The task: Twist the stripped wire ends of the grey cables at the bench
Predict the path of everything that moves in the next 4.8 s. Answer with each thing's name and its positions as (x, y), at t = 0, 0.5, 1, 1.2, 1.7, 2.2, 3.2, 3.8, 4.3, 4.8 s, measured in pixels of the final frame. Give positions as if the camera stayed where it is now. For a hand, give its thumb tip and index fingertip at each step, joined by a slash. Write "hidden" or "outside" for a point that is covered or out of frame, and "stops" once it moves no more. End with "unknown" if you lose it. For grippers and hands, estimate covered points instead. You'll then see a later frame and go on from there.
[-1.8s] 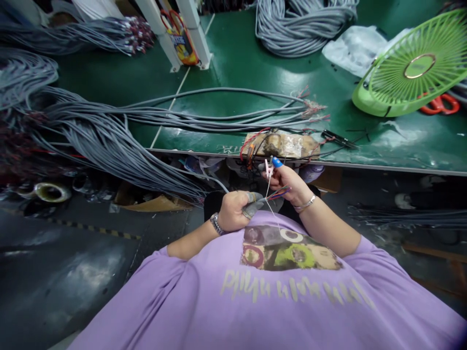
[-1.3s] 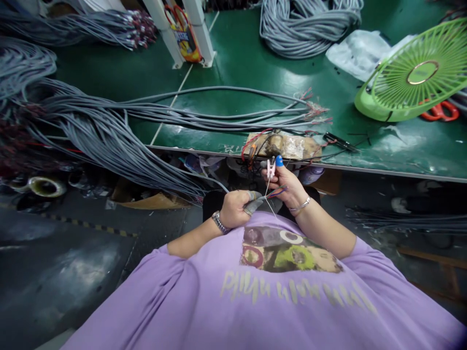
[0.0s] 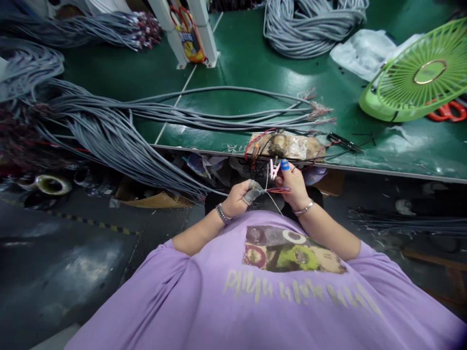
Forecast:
grey cable with stripped ends: (213, 190) (217, 192) (217, 192) (216, 192) (213, 197) (204, 175) (148, 118) hidden hidden hidden
grey cable with stripped ends: hidden hidden hidden hidden hidden hidden (183, 153) (176, 159) (180, 162) (182, 163)
left hand: (260, 192)/(259, 195) (264, 196)/(262, 201) (264, 193)/(260, 198) (264, 194)/(260, 199) (256, 208)/(254, 212) (240, 171)/(243, 165) (262, 193)/(257, 190) (244, 195)/(239, 202) (252, 205)/(245, 205) (257, 191)/(249, 191)
right hand: (282, 157)/(280, 172) (281, 152)/(271, 166) (282, 150)/(271, 168) (284, 151)/(271, 168) (284, 156)/(281, 175) (282, 168)/(285, 175) (271, 179)/(274, 185) (261, 198)/(258, 193) (254, 190)/(260, 182) (260, 191)/(265, 184)

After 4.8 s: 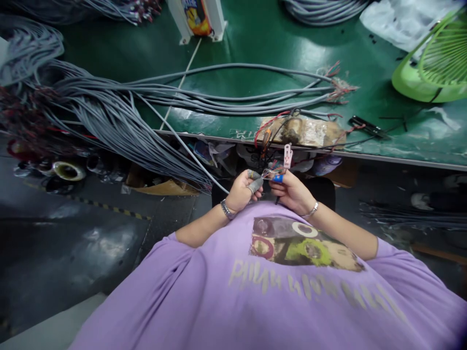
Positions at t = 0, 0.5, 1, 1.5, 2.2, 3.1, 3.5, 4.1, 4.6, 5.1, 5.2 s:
grey cable with stripped ends: (188, 150) (189, 150) (189, 150) (189, 150) (189, 150) (189, 152) (183, 160) (187, 164) (188, 162) stops
left hand: (267, 181)/(258, 181) (268, 183)/(257, 182) (272, 179)/(265, 175) (266, 179)/(262, 174) (244, 157)/(240, 171) (252, 172)/(248, 180) (237, 175)/(239, 179) (258, 188)/(255, 189) (242, 182)/(244, 185) (243, 187)/(248, 185) (246, 187)/(248, 188)
right hand: (271, 180)/(276, 173) (267, 181)/(273, 171) (271, 181)/(278, 175) (272, 185)/(274, 174) (271, 189)/(268, 177) (275, 192)/(268, 178) (275, 176)/(271, 177) (263, 183)/(266, 184) (256, 184)/(259, 183) (258, 183)/(260, 184) (259, 181)/(262, 182)

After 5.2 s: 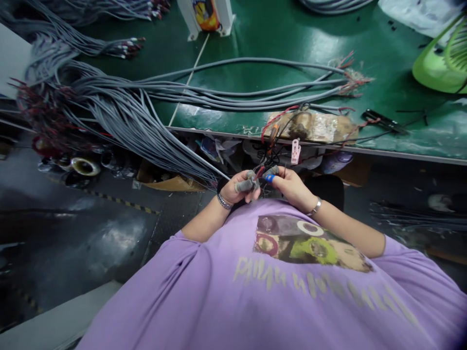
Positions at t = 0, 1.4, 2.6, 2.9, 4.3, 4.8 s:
grey cable with stripped ends: (197, 156) (196, 159) (205, 150) (206, 151) (206, 145) (192, 156)
left hand: (252, 182)/(254, 184) (266, 185)/(259, 193) (293, 168)/(281, 174) (297, 173)/(284, 178) (285, 199)/(274, 200) (276, 182)/(267, 182)
right hand: (266, 177)/(268, 178) (270, 188)/(266, 182) (308, 133)/(295, 156) (302, 130)/(291, 151) (295, 150)/(292, 162) (293, 185)/(274, 173)

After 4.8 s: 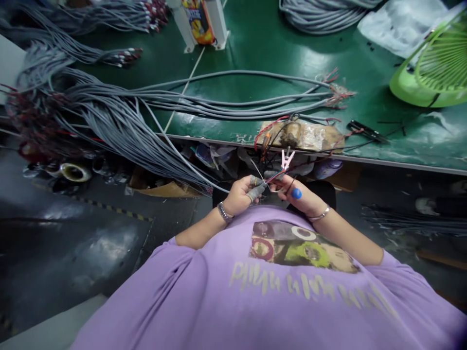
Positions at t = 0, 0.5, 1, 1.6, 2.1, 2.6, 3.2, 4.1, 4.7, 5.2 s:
grey cable with stripped ends: (186, 163) (186, 163) (185, 165) (184, 163) (185, 163) (190, 166) (188, 166) (195, 166) stops
left hand: (269, 189)/(261, 188) (264, 182)/(256, 183) (264, 183)/(255, 183) (256, 178)/(250, 179) (264, 195)/(260, 191) (268, 194)/(261, 192) (262, 200)/(258, 204) (276, 175)/(272, 175) (278, 180)/(273, 183) (274, 190)/(273, 192)
right hand: (285, 192)/(267, 179) (267, 192)/(275, 198) (278, 190)/(280, 187) (277, 186)/(287, 195) (270, 190)/(266, 191) (274, 191)/(270, 190) (295, 181)/(287, 181) (293, 141)/(288, 161) (292, 141)/(283, 158) (302, 147)/(294, 168)

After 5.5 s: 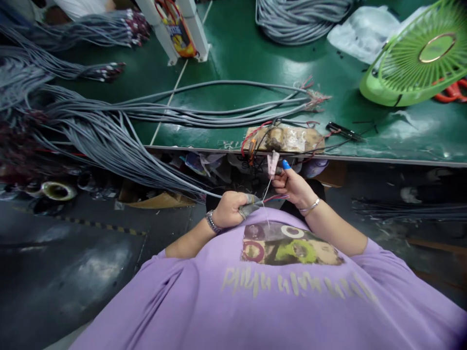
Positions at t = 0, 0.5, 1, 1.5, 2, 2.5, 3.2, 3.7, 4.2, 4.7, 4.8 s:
grey cable with stripped ends: (182, 179) (181, 180) (181, 178) (186, 175) (187, 175) (183, 183) (183, 172) (185, 170) (185, 170) (183, 170) (184, 174)
left hand: (258, 207)/(259, 206) (257, 206)/(257, 206) (264, 185)/(264, 180) (266, 183)/(264, 180) (265, 184)/(262, 184) (254, 205)/(257, 201) (258, 185)/(258, 188) (259, 186)/(260, 187) (263, 188)/(263, 191) (257, 201)/(257, 204) (253, 202)/(253, 205)
right hand: (280, 161)/(278, 176) (272, 179)/(282, 183) (276, 154)/(276, 169) (277, 144)/(271, 164) (283, 147)/(272, 166) (284, 154)/(274, 169) (276, 155)/(276, 166) (279, 150)/(275, 167) (278, 143)/(270, 161) (283, 147)/(273, 167) (281, 151)/(274, 169)

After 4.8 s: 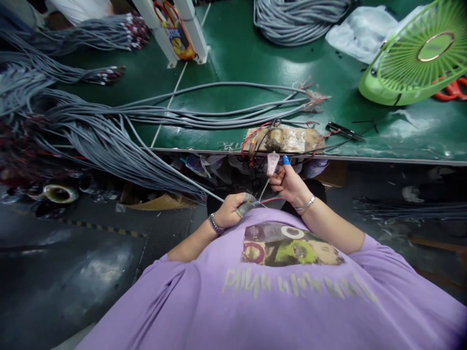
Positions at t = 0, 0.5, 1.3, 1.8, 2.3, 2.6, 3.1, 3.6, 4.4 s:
grey cable with stripped ends: (184, 176) (176, 181) (167, 124) (179, 116) hidden hidden hidden hidden hidden
grey cable with stripped ends: hidden hidden hidden hidden (170, 163) (186, 184) (178, 185) (184, 178) (178, 194)
left hand: (253, 203)/(253, 206) (240, 196)/(240, 197) (227, 137)/(229, 127) (226, 114)/(232, 108) (250, 203)/(245, 203) (266, 207)/(259, 212) (257, 203)/(248, 209) (260, 201)/(256, 208) (258, 197)/(249, 196)
right hand: (281, 151)/(274, 170) (266, 174)/(270, 177) (270, 174)/(274, 177) (272, 177)/(276, 178) unknown

